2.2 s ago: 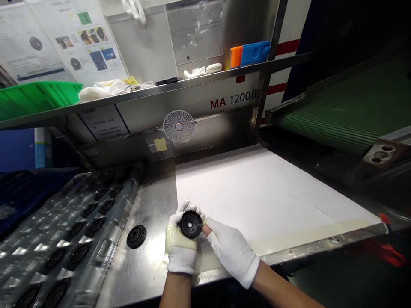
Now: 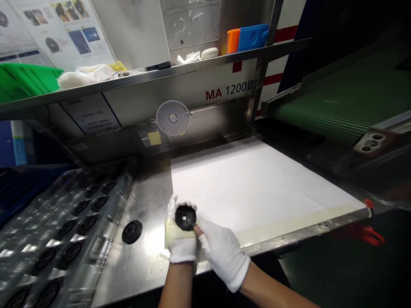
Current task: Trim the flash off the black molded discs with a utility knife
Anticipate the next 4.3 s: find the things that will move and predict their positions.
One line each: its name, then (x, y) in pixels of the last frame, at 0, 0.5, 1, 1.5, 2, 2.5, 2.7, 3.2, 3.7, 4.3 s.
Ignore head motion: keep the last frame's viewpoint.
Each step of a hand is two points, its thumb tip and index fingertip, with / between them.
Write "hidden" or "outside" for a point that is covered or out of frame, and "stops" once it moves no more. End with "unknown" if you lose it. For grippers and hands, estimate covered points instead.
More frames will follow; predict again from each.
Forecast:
black molded disc: (186, 217) (185, 220) (186, 219) (188, 219) (190, 219) (186, 219) (187, 219) (193, 218) (187, 225) (194, 228)
utility knife: (196, 226) (199, 223) (200, 222) (203, 221) (203, 224) (203, 227) (211, 224) (243, 228) (259, 227) (268, 236)
left hand: (178, 201)/(176, 197) (180, 203)/(180, 201) (179, 204)/(179, 198) (181, 206)/(182, 198) (184, 207)/(187, 195) (182, 203)/(181, 201) (184, 203)/(183, 202) (190, 203)/(190, 199) (183, 212)/(184, 202) (179, 223)/(186, 198)
right hand: (198, 226)/(199, 233) (200, 226)/(200, 230) (202, 226)/(201, 231) (204, 224)/(203, 229) (204, 225)/(203, 230) (204, 228)/(206, 244) (213, 222)/(209, 237) (257, 206)/(234, 218) (255, 224)/(240, 215) (266, 226)/(254, 215)

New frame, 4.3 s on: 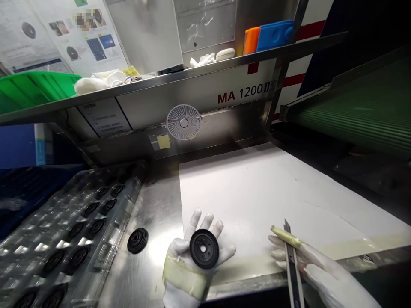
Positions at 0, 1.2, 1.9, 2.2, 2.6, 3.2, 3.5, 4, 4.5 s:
black molded disc: (204, 249) (209, 274) (216, 273) (215, 268) (213, 262) (215, 264) (218, 270) (218, 273) (218, 275)
utility knife: (293, 267) (273, 251) (290, 258) (292, 251) (291, 254) (282, 258) (277, 261) (270, 258) (265, 256)
left hand: (187, 241)/(196, 212) (204, 242)/(219, 258) (205, 237)/(234, 275) (202, 235)/(232, 258) (201, 235)/(224, 241) (204, 241)/(224, 238) (206, 241)/(226, 249) (203, 243)/(222, 256) (208, 242)/(226, 280)
right hand: (291, 255)/(274, 237) (242, 251)/(244, 279) (249, 259)/(247, 264) (259, 251)/(254, 264) (252, 251)/(250, 260) (240, 256)/(236, 255) (238, 255)/(242, 282) (228, 258)/(241, 298) (226, 257)/(239, 291)

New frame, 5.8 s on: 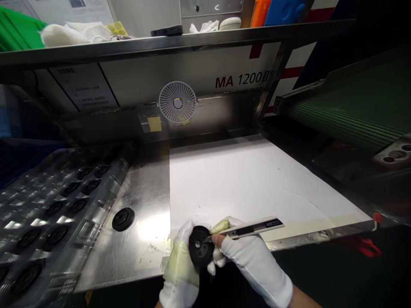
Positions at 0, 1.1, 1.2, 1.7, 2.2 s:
left hand: (192, 219)/(209, 230) (208, 238)/(203, 230) (209, 240)/(205, 232) (209, 242)/(205, 234) (209, 251)/(205, 236)
right hand: (214, 230)/(222, 260) (224, 228)/(228, 248) (223, 226)/(226, 244) (223, 234)/(222, 243) (227, 231)/(233, 256)

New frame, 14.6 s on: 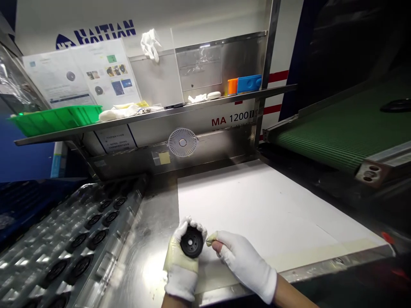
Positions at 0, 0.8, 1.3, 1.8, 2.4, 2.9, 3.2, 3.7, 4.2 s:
utility knife: (210, 241) (208, 250) (205, 249) (208, 242) (207, 244) (201, 248) (200, 251) (206, 240) (205, 247)
left hand: (188, 222)/(188, 220) (192, 226)/(191, 224) (190, 225)/(189, 223) (191, 222)/(190, 220) (190, 226)/(190, 218) (184, 229)/(188, 217) (186, 220)/(186, 220) (189, 222)/(192, 218) (190, 222)/(191, 221)
right hand: (213, 241)/(212, 252) (209, 248)/(212, 259) (206, 250)/(209, 261) (211, 244)/(212, 253) (211, 247)/(212, 255) (204, 249)/(203, 256) (204, 250)/(205, 260) (210, 241)/(212, 251) (210, 250)/(210, 259)

